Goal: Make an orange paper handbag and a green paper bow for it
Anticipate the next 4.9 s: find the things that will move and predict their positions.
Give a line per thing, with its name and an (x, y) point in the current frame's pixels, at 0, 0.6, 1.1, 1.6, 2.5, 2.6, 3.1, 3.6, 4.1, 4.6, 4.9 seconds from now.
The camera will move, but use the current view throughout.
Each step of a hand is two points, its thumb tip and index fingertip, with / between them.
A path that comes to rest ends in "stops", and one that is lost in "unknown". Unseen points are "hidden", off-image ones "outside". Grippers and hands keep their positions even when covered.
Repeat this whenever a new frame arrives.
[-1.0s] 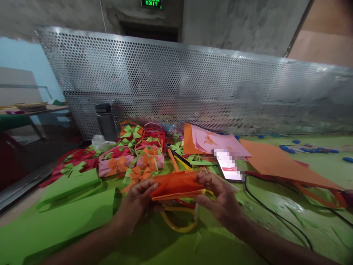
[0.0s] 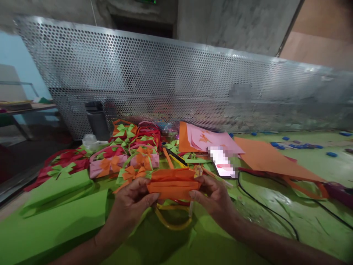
folded orange paper handbag: (173, 186) (174, 187) (175, 187) (175, 188) (174, 189) (174, 189) (174, 186) (174, 185) (172, 180) (159, 190) (158, 195)
left hand: (160, 195)/(152, 187) (162, 194)/(163, 190) (164, 196)/(168, 195) (164, 196)/(168, 194) (163, 199)/(168, 195) (163, 199)/(167, 192) (155, 188)/(166, 190) (154, 186)/(150, 186) (154, 183)/(156, 180) (139, 193)/(142, 187) (139, 202)/(140, 200)
right hand: (189, 193)/(188, 187) (190, 192)/(194, 174) (190, 192)/(190, 191) (189, 195)/(183, 191) (188, 194)/(185, 192) (187, 194)/(186, 194) (189, 192)/(189, 192) (189, 193)/(187, 189) (188, 189)/(185, 185) (175, 196)/(170, 191) (173, 200)/(169, 196)

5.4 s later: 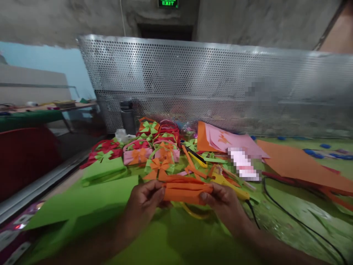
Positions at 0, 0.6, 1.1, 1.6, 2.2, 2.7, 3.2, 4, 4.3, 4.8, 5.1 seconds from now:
folded orange paper handbag: (186, 190) (187, 190) (186, 190) (182, 185) (180, 187) (181, 185) (181, 182) (187, 190) (185, 183) (184, 186) (185, 192)
left hand: (169, 190)/(168, 196) (169, 191)/(171, 197) (173, 192)/(170, 182) (174, 190)/(174, 190) (174, 192)/(173, 189) (173, 191)/(174, 189) (173, 185)/(172, 195) (178, 189)/(182, 202) (172, 185)/(177, 183) (177, 195)/(178, 190) (176, 197)/(177, 196)
right hand: (199, 194)/(199, 198) (200, 193)/(200, 197) (198, 195)/(197, 195) (211, 181)/(196, 187) (197, 198)/(196, 184) (199, 197)/(205, 192) (199, 220)/(200, 189) (201, 220)/(198, 208) (202, 200)/(199, 191) (204, 196)/(204, 175) (201, 195)/(201, 178)

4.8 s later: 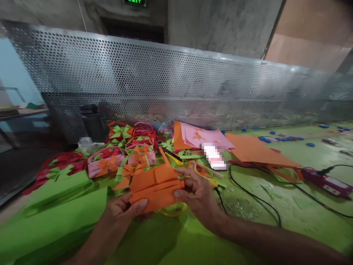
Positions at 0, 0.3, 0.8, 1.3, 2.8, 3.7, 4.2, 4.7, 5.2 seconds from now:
folded orange paper handbag: (156, 189) (158, 195) (158, 198) (162, 190) (163, 201) (160, 191) (160, 191) (160, 192) (156, 187)
left hand: (149, 200)/(152, 194) (149, 202)/(151, 201) (149, 198)/(153, 193) (157, 188)/(158, 185) (160, 194)/(164, 194) (155, 184)/(150, 188) (156, 186)/(152, 186) (156, 186)/(153, 187) (151, 184)/(146, 184)
right hand: (174, 195)/(175, 174) (173, 194)/(173, 177) (173, 189)/(177, 193) (177, 182)/(182, 187) (170, 199)/(176, 195) (182, 172)/(181, 166) (207, 155)/(208, 150) (208, 155)/(209, 150) (187, 165)/(181, 161)

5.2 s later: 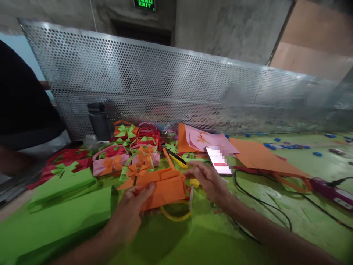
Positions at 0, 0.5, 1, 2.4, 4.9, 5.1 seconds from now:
folded orange paper handbag: (163, 189) (168, 194) (172, 196) (170, 200) (161, 219) (160, 216)
left hand: (157, 185)/(152, 185) (163, 189)/(159, 189) (166, 196)/(166, 194) (163, 193)/(165, 184) unknown
right hand: (194, 168)/(188, 164) (180, 192)/(178, 183) (182, 193)/(186, 186) (189, 197)/(173, 196) (179, 203)/(184, 218) (180, 198)/(182, 211)

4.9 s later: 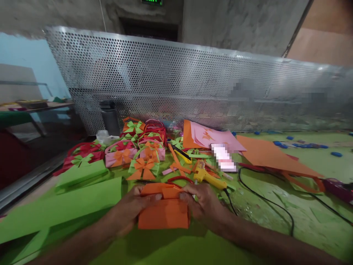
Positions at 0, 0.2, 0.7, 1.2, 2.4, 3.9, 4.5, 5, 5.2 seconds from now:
folded orange paper handbag: (164, 208) (163, 204) (166, 202) (166, 211) (153, 190) (150, 190) (169, 202) (172, 194) (171, 197)
yellow hot glue gun: (205, 175) (205, 175) (205, 175) (205, 175) (201, 174) (190, 175) stops
right hand: (180, 194)/(185, 207) (182, 190)/(183, 202) (179, 195)/(177, 188) (182, 200)/(177, 187) (208, 178)/(204, 165) (205, 182)/(194, 169) (174, 204)/(173, 201) (183, 188)/(185, 193) (181, 191)/(183, 192)

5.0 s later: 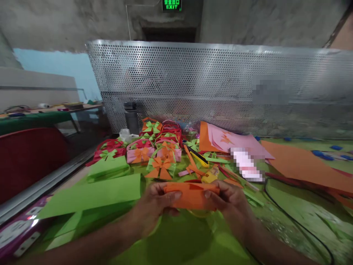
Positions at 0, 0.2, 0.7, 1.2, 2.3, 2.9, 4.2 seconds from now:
folded orange paper handbag: (191, 197) (190, 200) (190, 207) (194, 208) (197, 211) (197, 210) (197, 213)
left hand: (182, 192)/(183, 188) (183, 194)/(184, 195) (187, 197)/(185, 190) (185, 197)/(185, 199) (193, 206)/(189, 216) (191, 207)/(192, 218) (190, 209)/(192, 219)
right hand: (204, 192)/(205, 197) (201, 195)/(202, 196) (200, 199)/(195, 191) (211, 202)/(205, 204) (203, 207)/(198, 197) (200, 209)/(200, 214) (202, 209)/(197, 215)

